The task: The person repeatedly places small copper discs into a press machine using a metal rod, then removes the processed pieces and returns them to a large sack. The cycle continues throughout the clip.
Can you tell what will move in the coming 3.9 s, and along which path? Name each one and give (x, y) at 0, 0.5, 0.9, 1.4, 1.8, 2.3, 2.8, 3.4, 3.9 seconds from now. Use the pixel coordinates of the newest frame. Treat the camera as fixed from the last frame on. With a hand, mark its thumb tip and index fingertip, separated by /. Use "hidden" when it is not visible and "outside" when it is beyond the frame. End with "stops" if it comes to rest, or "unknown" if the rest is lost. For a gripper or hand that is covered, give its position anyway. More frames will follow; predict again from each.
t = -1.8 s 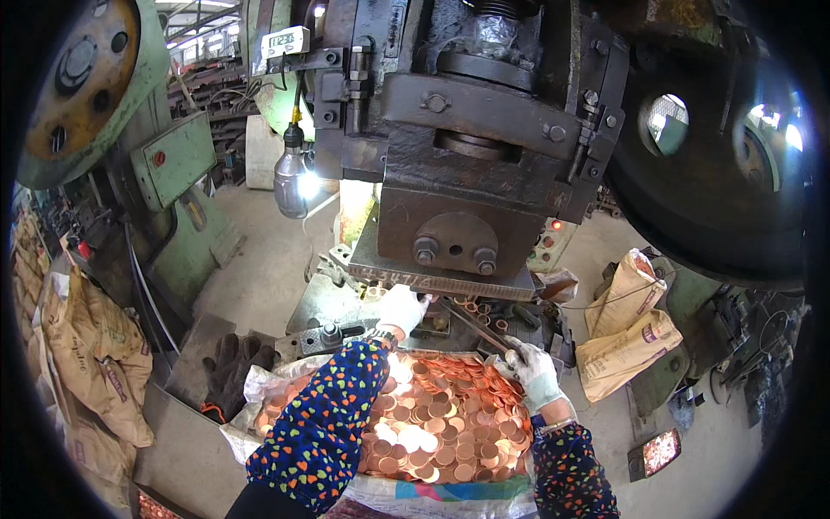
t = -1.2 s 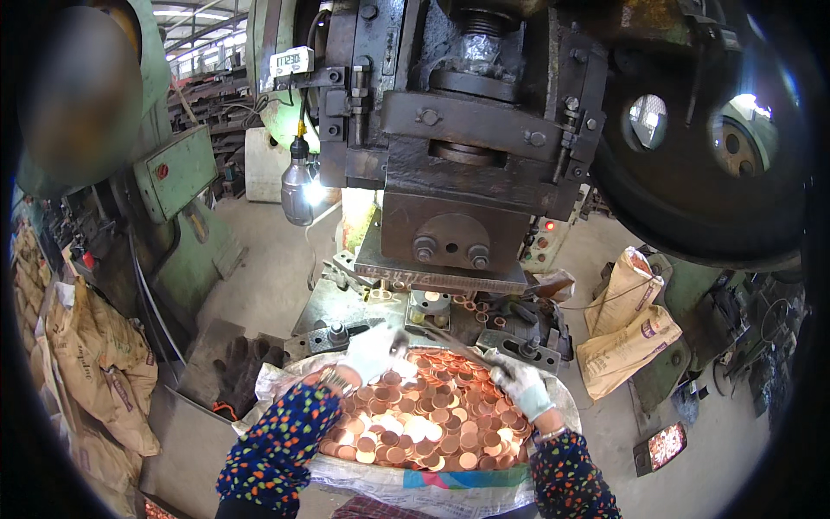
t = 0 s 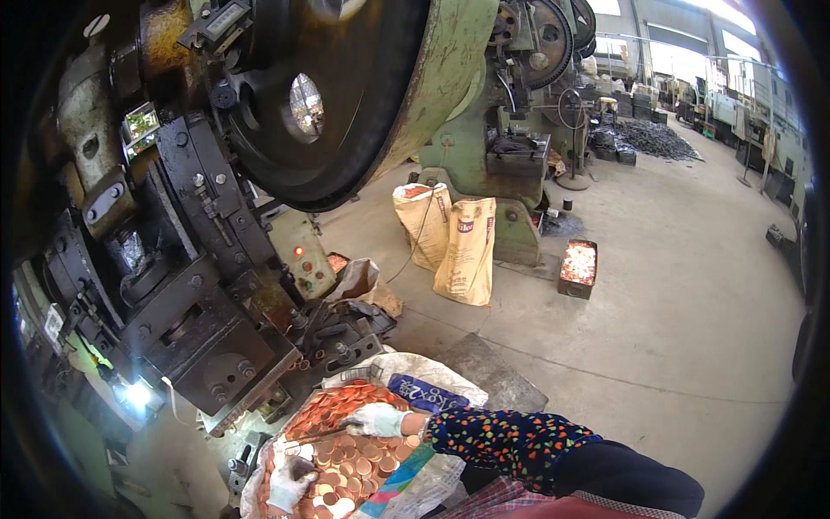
long metal tongs: (322, 435) (307, 377) (286, 367) (297, 373) (291, 379) (321, 433) (336, 425) (327, 421) (297, 371)
small copper disc: hidden hidden (252, 413) (253, 399) (255, 387) (255, 387) (255, 387) hidden hidden
left hand: (316, 474)/(308, 467) (297, 463)/(292, 457) (251, 418)/(248, 416) (263, 386)/(259, 396) (265, 417)/(261, 413) (308, 459)/(295, 448) (311, 453)/(297, 448) (288, 453)/(283, 446) (257, 426)/(250, 423)
right hand: (348, 431)/(344, 422) (341, 376)/(336, 366) (310, 361)/(301, 352) (327, 367)/(318, 360) (321, 371)/(314, 362) (354, 421)/(348, 415) (366, 420)/(364, 410) (364, 415)/(360, 413) (327, 368)/(318, 357)

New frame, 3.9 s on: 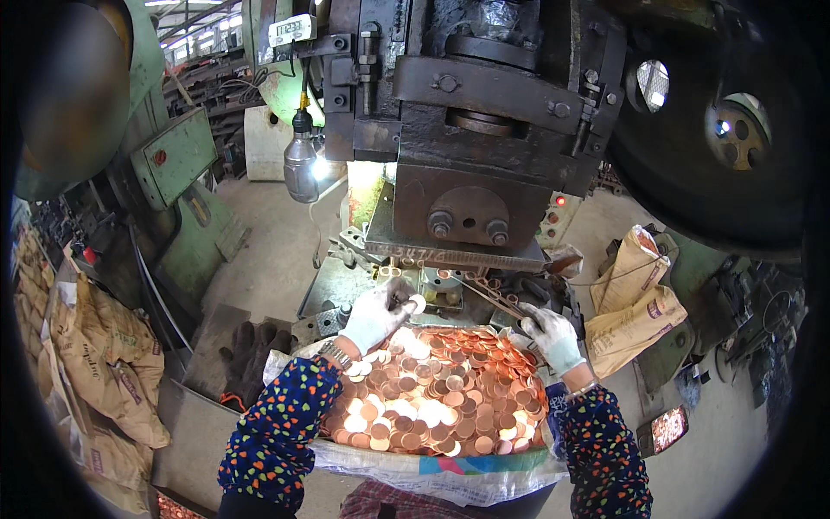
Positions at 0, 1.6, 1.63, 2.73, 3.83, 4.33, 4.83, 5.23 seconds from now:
long metal tongs: (495, 300) (468, 368) (469, 367) (466, 367) (501, 293) (486, 299) (469, 360) (471, 364)
small copper disc: (416, 304) (445, 273) (445, 273) hidden hidden hidden hidden hidden
small copper disc: hidden hidden hidden (418, 363) (435, 277) (440, 275) stops
left hand: (413, 306)/(406, 295) (398, 356)/(400, 335) (398, 355)/(401, 334) (414, 365)/(408, 354) (431, 275)/(409, 277) (443, 279)/(430, 276) (411, 381)/(414, 363) (425, 385)/(427, 368)
right hand: (524, 324)/(525, 308) (501, 393)/(498, 379) (500, 393)/(498, 378) (504, 391)/(500, 379) (523, 313)/(522, 297) (512, 318)/(511, 305) (501, 380)/(496, 367) (500, 387)/(497, 376)

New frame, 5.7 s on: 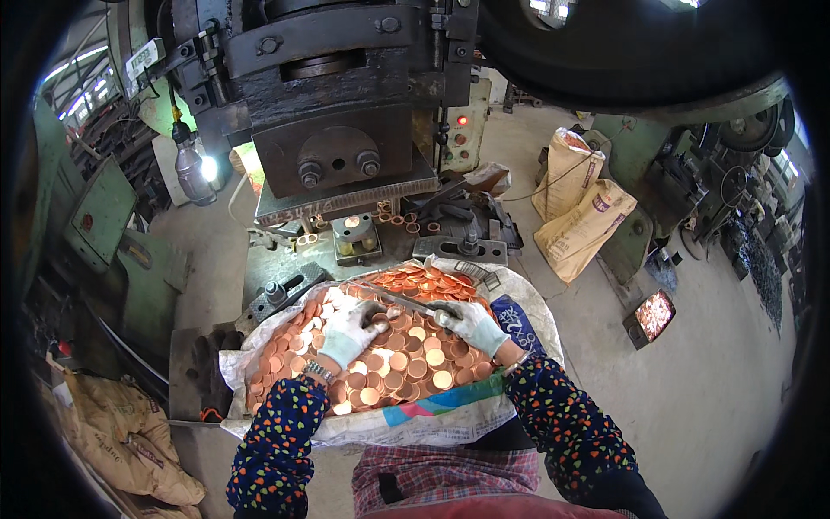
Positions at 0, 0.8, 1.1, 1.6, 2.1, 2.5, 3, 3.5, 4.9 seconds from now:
long metal tongs: (403, 301) (424, 256) (403, 228) (416, 228) (400, 236) (392, 231) (400, 293) (384, 329) (401, 224)
small copper disc: hidden hidden (335, 267) (342, 250) (348, 234) (352, 223) (352, 223) (352, 223) hidden
left hand: (386, 328)/(379, 314) (366, 303)/(366, 294) (336, 268)/(330, 257) (354, 224)/(342, 233) (353, 227)/(347, 230) (344, 270)/(339, 254) (342, 333)/(338, 314) (333, 326)/(320, 311) (321, 250)/(317, 243)
right hand: (436, 317)/(434, 308) (466, 271)/(465, 260) (435, 236)/(431, 223) (447, 237)/(445, 226) (437, 250)/(433, 238) (428, 247)/(426, 233) (426, 301)/(418, 288) (423, 344)/(416, 330) (435, 231)/(431, 218)

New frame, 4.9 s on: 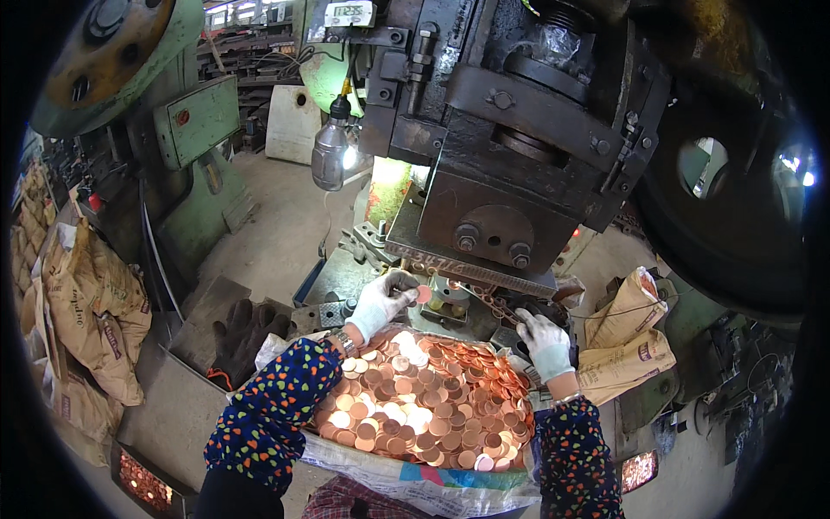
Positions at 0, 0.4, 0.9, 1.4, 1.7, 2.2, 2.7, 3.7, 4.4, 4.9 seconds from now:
long metal tongs: (494, 305) (509, 311) (489, 314) (473, 377) (466, 383) (468, 382) (465, 384) (514, 305) (488, 319) (462, 390)
small copper disc: (423, 295) (449, 284) (451, 284) (454, 283) (454, 283) (454, 283) hidden hidden hidden hidden
small copper disc: hidden hidden hidden hidden hidden hidden hidden (434, 290) (445, 286) (453, 284)
left hand: (416, 293)/(414, 284) (445, 282)/(426, 284) (449, 288)/(441, 286) (429, 391)/(437, 382) (432, 385)/(439, 374) (423, 385)/(425, 367) (415, 380)/(412, 372) (429, 287)/(421, 282) (446, 290)/(438, 288) (385, 372)/(388, 348)
right hand: (521, 327)/(522, 313) (530, 330)/(530, 317) (517, 339)/(517, 327) (501, 406)/(499, 394) (494, 416)/(495, 402) (495, 415)/(492, 403) (493, 419)/(492, 406) (528, 320)/(530, 305) (511, 346)/(514, 332) (494, 416)/(491, 403)

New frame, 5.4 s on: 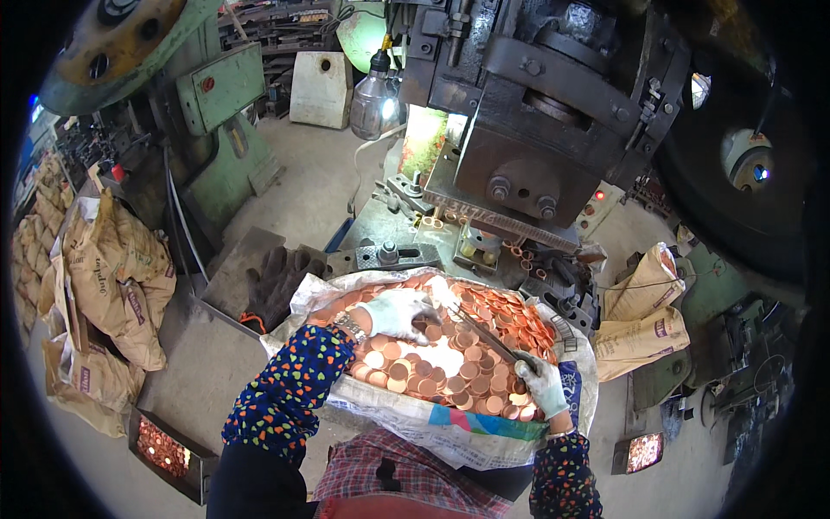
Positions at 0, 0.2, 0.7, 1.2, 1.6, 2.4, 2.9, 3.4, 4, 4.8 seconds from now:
long metal tongs: (492, 339) (492, 341) (534, 317) (522, 256) (518, 261) (500, 286) (485, 339) (487, 339) (517, 308) (537, 262)
small copper disc: hidden hidden hidden (457, 248) (479, 235) (487, 232) (487, 232) hidden hidden hidden
left hand: (426, 339)/(435, 319) (427, 337)/(434, 319) (431, 312)/(434, 303) (450, 246)/(449, 242) (473, 231)/(456, 230) (453, 271)/(453, 261) (405, 318)/(412, 301) (411, 306)/(409, 297) (442, 337)/(444, 328) (466, 231)/(449, 228)
right hand: (521, 367)/(518, 354) (520, 366)/(518, 353) (554, 341)/(553, 326) (546, 273)/(546, 261) (539, 283)/(538, 271) (537, 315)/(534, 302) (519, 368)/(514, 354) (515, 368)/(516, 354) (551, 347)/(551, 321) (550, 281)/(552, 267)

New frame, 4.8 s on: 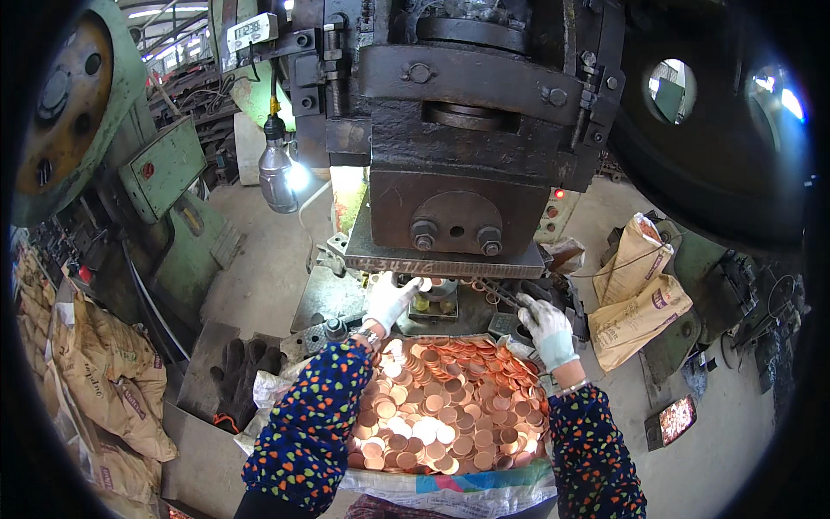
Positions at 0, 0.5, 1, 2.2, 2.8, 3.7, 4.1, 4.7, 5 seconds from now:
long metal tongs: (501, 296) (482, 305) (472, 369) (445, 381) (497, 332) (488, 305) (475, 305) (457, 390) (460, 388)
left hand: (417, 279)/(400, 279) (433, 282)/(419, 282) (386, 383)/(385, 357) (376, 347)/(372, 317) (368, 369)/(365, 358) (431, 279)/(411, 285) (428, 293)/(418, 287) (372, 382)/(374, 364) (385, 375)/(377, 356)
right hand: (519, 313)/(519, 296) (514, 329)/(513, 312) (503, 387)/(495, 376) (472, 401)/(470, 385) (533, 365)/(531, 344) (520, 326)/(518, 312) (505, 330)/(506, 314) (491, 411)/(490, 396) (489, 409)/(489, 394)

